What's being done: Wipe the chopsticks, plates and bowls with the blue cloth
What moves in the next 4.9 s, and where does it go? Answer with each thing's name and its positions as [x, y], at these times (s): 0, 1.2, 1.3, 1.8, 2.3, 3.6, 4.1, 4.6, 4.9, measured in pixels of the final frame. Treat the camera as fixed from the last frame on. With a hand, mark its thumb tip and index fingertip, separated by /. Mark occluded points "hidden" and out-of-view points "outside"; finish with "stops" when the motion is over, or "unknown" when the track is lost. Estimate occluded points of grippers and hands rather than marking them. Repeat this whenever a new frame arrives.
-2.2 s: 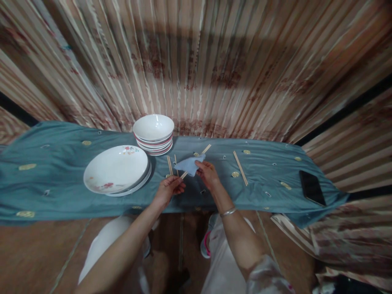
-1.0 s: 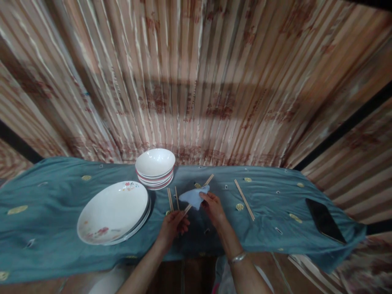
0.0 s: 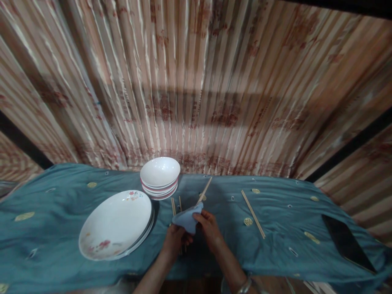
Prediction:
blue cloth: [188, 219] [185, 224] [186, 223] [203, 209] [211, 204] [187, 227] [198, 235] [210, 269] [215, 270]
pair of wooden chopsticks: [197, 205] [196, 206] [196, 206] [202, 214] [204, 218] [197, 211] [204, 207] [188, 229] [189, 237]
left hand: [190, 224]/[189, 229] [186, 232]/[189, 230] [187, 230]/[189, 232] [192, 233]/[189, 239] [193, 238]/[187, 243] [188, 237]/[188, 244] [182, 225]/[181, 227] [183, 231]/[189, 220] [185, 236]/[188, 233]
right hand: [193, 214]/[192, 215] [189, 219]/[188, 219] [191, 217]/[190, 217] [208, 205]/[208, 205] [217, 200]/[218, 201] [191, 221]/[189, 222] [201, 225]/[199, 224] [203, 249]/[201, 246] [206, 250]/[205, 244]

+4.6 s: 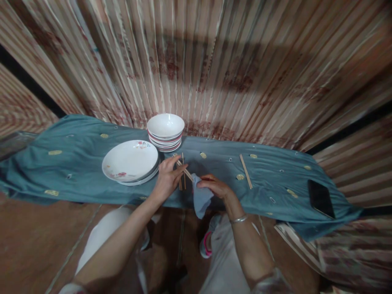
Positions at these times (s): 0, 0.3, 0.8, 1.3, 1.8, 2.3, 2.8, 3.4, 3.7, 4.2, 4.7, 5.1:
blue cloth: [201, 198] [205, 199] [210, 188] [205, 173] [200, 171] [199, 170] [205, 166] [194, 173] [194, 174] [205, 168] [205, 167] [199, 171]
pair of wooden chopsticks: [186, 171] [187, 178] [191, 174] [195, 170] [198, 171] [198, 172] [198, 176] [197, 168] [197, 169] [201, 178] stops
left hand: [182, 172]/[188, 165] [183, 176]/[186, 176] [179, 175]/[182, 175] [186, 178]/[189, 180] [196, 179]/[194, 186] [197, 179]/[197, 184] [198, 180]/[198, 184] [195, 178]/[192, 185] [194, 183]/[194, 184] [201, 185]/[199, 187] stops
right hand: [197, 185]/[196, 184] [200, 187]/[199, 184] [212, 178]/[209, 180] [212, 169]/[211, 168] [207, 170]/[204, 167] [205, 167]/[204, 167] [213, 164]/[212, 164] [199, 170]/[198, 168] [198, 171]/[198, 170] [209, 165]/[210, 166] [212, 164]/[210, 164] [206, 167]/[204, 166]

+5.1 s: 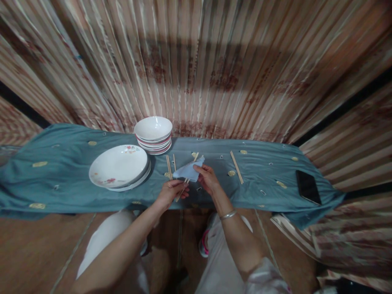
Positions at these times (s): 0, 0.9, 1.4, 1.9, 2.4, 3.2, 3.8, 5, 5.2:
blue cloth: [189, 171] [195, 167] [194, 167] [189, 172] [198, 165] [193, 169] [202, 165] [210, 185] [212, 189]
left hand: [190, 184]/[188, 186] [191, 186]/[191, 188] [190, 185]/[189, 187] [189, 184]/[188, 186] [193, 191]/[190, 193] [190, 187]/[187, 189] [190, 191]/[186, 193] [174, 183]/[175, 185] [178, 184]/[179, 188]
right hand: [194, 166]/[193, 166] [199, 162]/[200, 164] [197, 163]/[198, 164] [192, 167]/[193, 167] [202, 161]/[204, 162] [196, 165]/[197, 165] [205, 160]/[208, 161] unknown

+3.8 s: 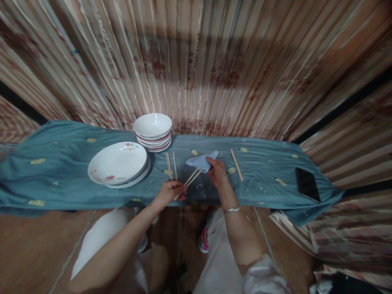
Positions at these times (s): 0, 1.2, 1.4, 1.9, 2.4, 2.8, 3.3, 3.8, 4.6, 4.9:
blue cloth: [202, 163] [210, 182] [211, 186] [216, 188] [223, 185] [228, 186] [236, 185] [238, 186] [211, 175] [199, 173]
pair of wooden chopsticks: [193, 176] [183, 174] [188, 177] [193, 171] [212, 156] [220, 161] [234, 163] stops
left hand: [190, 188]/[186, 191] [174, 180]/[175, 182] [178, 182]/[179, 185] [187, 169]/[187, 174] [207, 160]/[206, 149] [225, 163]/[221, 162] [234, 165]/[235, 163] [236, 167]/[237, 166] [189, 170]/[192, 166] [176, 174]/[178, 173]

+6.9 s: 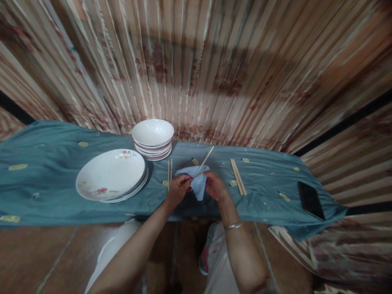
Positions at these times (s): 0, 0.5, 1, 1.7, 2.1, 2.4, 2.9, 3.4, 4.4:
blue cloth: [196, 180] [198, 179] [211, 170] [195, 180] [197, 179] [206, 173] [211, 172] [203, 174] [198, 177]
single wooden chopstick: [199, 171] [203, 171] [208, 176] [199, 173] [201, 173] [202, 175] [205, 174] [201, 174] [201, 171]
left hand: [193, 180]/[193, 183] [196, 185]/[193, 187] [196, 188]/[195, 192] [193, 186]/[190, 190] [192, 185]/[188, 187] [192, 184]/[189, 187] [191, 181]/[188, 188] [190, 180]/[188, 188] [192, 183]/[188, 186]
right hand: [202, 170]/[200, 174] [203, 168]/[202, 172] [218, 161]/[217, 164] [199, 169]/[198, 175] [200, 168]/[199, 173] [211, 163]/[211, 167] [216, 162]/[217, 165] [208, 163]/[207, 167] [202, 167]/[201, 172]

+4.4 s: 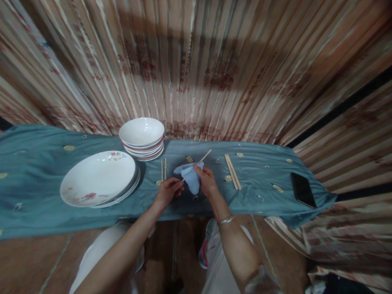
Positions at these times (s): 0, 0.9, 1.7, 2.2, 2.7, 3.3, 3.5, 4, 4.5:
blue cloth: [191, 176] [207, 168] [191, 175] [194, 173] [203, 169] [202, 169] [193, 174] [188, 181] [181, 200]
single wooden chopstick: [193, 169] [197, 172] [194, 169] [196, 168] [197, 171] [196, 171] [195, 170] [192, 165] [177, 177]
left hand: [185, 182]/[182, 184] [183, 179]/[182, 187] [183, 178]/[182, 186] [186, 182]/[183, 184] [183, 180]/[182, 186] [183, 179]/[182, 188] [182, 179]/[182, 187] [176, 173]/[175, 180] [181, 177]/[180, 180]
right hand: [194, 165]/[194, 170] [212, 158]/[213, 160] [195, 164]/[195, 169] [199, 162]/[199, 167] [208, 158]/[209, 162] [208, 160]/[208, 162] [198, 162]/[198, 167] [187, 170]/[187, 174] [177, 188]/[178, 190]

